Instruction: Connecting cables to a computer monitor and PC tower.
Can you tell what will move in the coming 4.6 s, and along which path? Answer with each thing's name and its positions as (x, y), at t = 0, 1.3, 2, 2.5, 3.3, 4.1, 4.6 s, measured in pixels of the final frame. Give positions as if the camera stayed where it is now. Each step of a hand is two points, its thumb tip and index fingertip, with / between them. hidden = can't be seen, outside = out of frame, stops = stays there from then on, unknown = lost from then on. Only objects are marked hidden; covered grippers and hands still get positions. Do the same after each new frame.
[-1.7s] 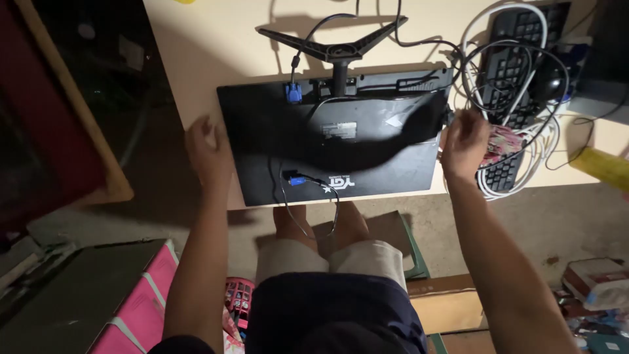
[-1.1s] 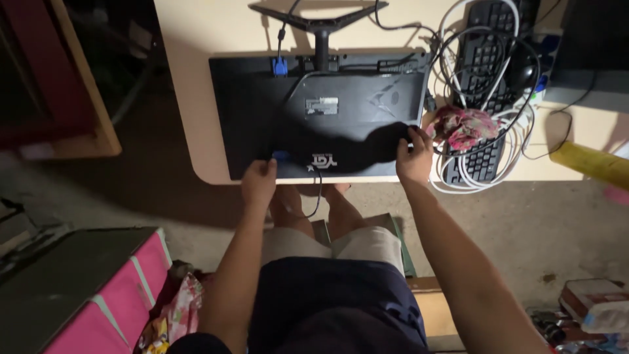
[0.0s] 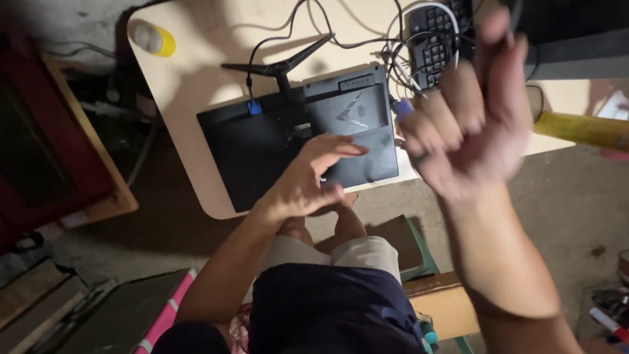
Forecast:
VGA cable with blue connectors: (404, 110) outside stops
black power cord: (418, 41) (418, 41) (444, 73) (452, 60) (451, 60) (467, 7) (513, 32)
pink floral cloth: (460, 107) (460, 107) (460, 107) (460, 107) (460, 107) (430, 101) (438, 108)
left hand: (351, 179)/(358, 147) (273, 70)/(286, 91) (386, 99)/(386, 105) (417, 80)/(406, 89) (399, 101)/(383, 74) (397, 55)/(398, 50) (406, 74)/(414, 65)
right hand: (524, 50)/(486, 26) (442, 101)/(440, 98) (418, 96)/(418, 84) (412, 102)/(422, 97) (429, 102)/(415, 97) (426, 123)/(438, 94) (494, 101)/(457, 95)

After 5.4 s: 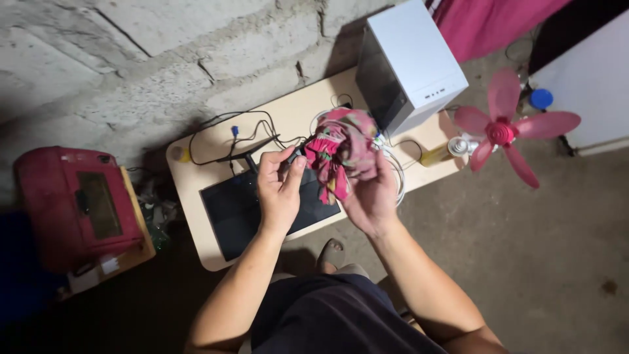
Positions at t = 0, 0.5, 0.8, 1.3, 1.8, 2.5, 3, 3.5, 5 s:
black power cord: (303, 148) (287, 120) (270, 107) (271, 102) (273, 133) (277, 105) (292, 152) (281, 138) (278, 122)
pink floral cloth: (340, 149) (287, 175) (209, 183) (227, 188) (253, 161) (272, 111) (356, 90) (295, 88) (298, 82)
left hand: (301, 162)/(294, 154) (261, 146)/(256, 141) (245, 126)/(242, 118) (248, 113)/(243, 101) (267, 144)/(258, 131) (251, 134)/(258, 141) (243, 187)/(239, 183) (272, 147)/(277, 151) (266, 121)/(288, 120)
right hand: (382, 147)/(346, 135) (355, 150)/(325, 137) (298, 160)/(277, 142) (294, 167)/(273, 157) (290, 151)/(279, 128) (311, 102)/(282, 91) (382, 72)/(375, 73) (326, 67)/(312, 74) (330, 68)/(307, 61)

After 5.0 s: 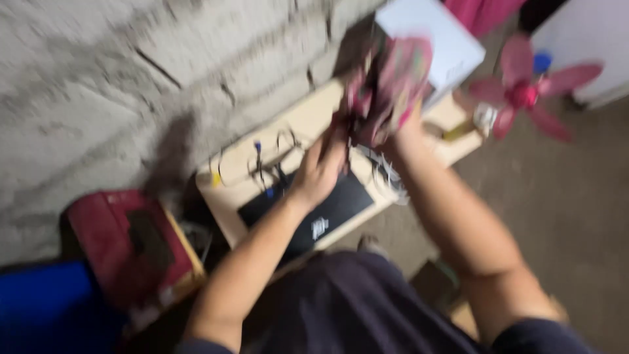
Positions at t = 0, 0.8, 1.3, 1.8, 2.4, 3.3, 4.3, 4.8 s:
black power cord: (350, 133) (362, 149) (379, 130) (379, 178) (391, 154) (376, 107) (361, 119) (358, 182)
pink floral cloth: (388, 87) (376, 70) (406, 41) (394, 94) (403, 65) outside (446, 29) (439, 57)
left hand: (341, 134)/(357, 129) (353, 171)/(353, 181) (369, 174)/(373, 181) (377, 197)/(381, 200) (389, 167)/(398, 177) (349, 158)/(350, 159) (336, 146)/(340, 147) (337, 126)/(337, 117)
right hand: (398, 68)/(370, 67) (366, 56)/(335, 65) (416, 3)/(386, 7) (378, 58)/(337, 45) (406, 16)/(364, 29) outside/(410, 1) (424, 2)/(401, 31) (439, 29)/(409, 53)

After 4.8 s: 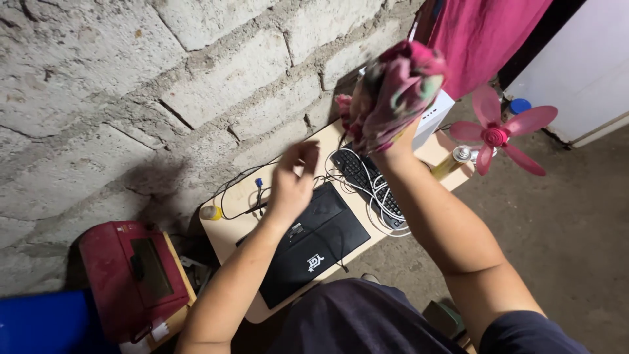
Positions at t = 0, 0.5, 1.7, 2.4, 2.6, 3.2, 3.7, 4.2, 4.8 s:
black power cord: (334, 202) (353, 187) (355, 200) (225, 146) (198, 117) (286, 139) (222, 149) (255, 136) (279, 140)
pink floral cloth: (395, 93) (394, 123) (326, 151) (346, 177) (369, 139) (326, 155) (393, 196) (380, 173) (380, 173)
left hand: (318, 153)/(318, 145) (356, 138)/(349, 110) (290, 91)/(269, 73) (42, 82)/(113, 91) (59, 113)/(136, 111) (255, 103)/(288, 112) (126, 115)/(171, 142) (196, 107)/(227, 128) (235, 134)/(251, 142)
right hand: (391, 72)/(371, 90) (419, 96)/(393, 82) (310, 157)/(310, 134) (347, 187)/(339, 173) (355, 143)/(356, 135) (316, 166)/(316, 149) (389, 196)/(389, 187) (340, 176)/(343, 139) (356, 174)/(369, 186)

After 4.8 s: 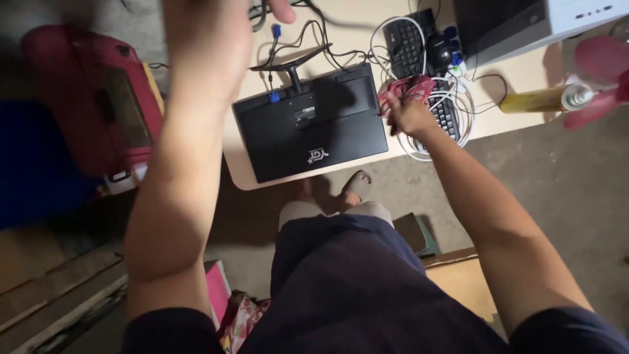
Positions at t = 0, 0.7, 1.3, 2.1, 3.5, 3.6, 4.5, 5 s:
black power cord: (329, 20) (360, 33) (320, 33) (357, 50) (349, 46) (349, 50) (339, 55) (338, 61)
left hand: outside (275, 17)/(280, 34) (282, 36)/(280, 41) (291, 76)/(289, 75) (316, 107)/(311, 94) (308, 110)/(306, 102) (321, 135)/(307, 107) (323, 132)/(310, 100)
right hand: (389, 95)/(393, 117) (382, 100)/(382, 105) (352, 69)/(350, 75) (342, 69)/(340, 81) (333, 63)/(327, 72) (328, 72)/(324, 80) (315, 88)/(313, 93) (318, 93)/(321, 97)

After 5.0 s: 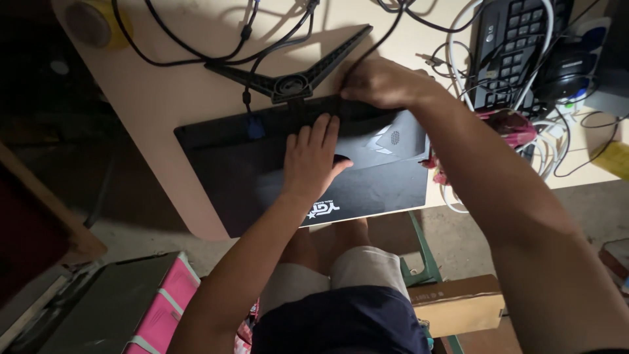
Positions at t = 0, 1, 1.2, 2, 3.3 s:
black power cord: (389, 33) (402, 28) (403, 25) (394, 35) (398, 29)
left hand: (350, 168)/(335, 117) (349, 172)/(336, 123) (350, 173)/(336, 124) (351, 170)/(335, 120) (227, 163)/(216, 156)
right hand: (346, 95)/(348, 94) (350, 97)/(354, 94) (354, 96)/(359, 93) (354, 96)/(354, 90) (443, 156)/(444, 149)

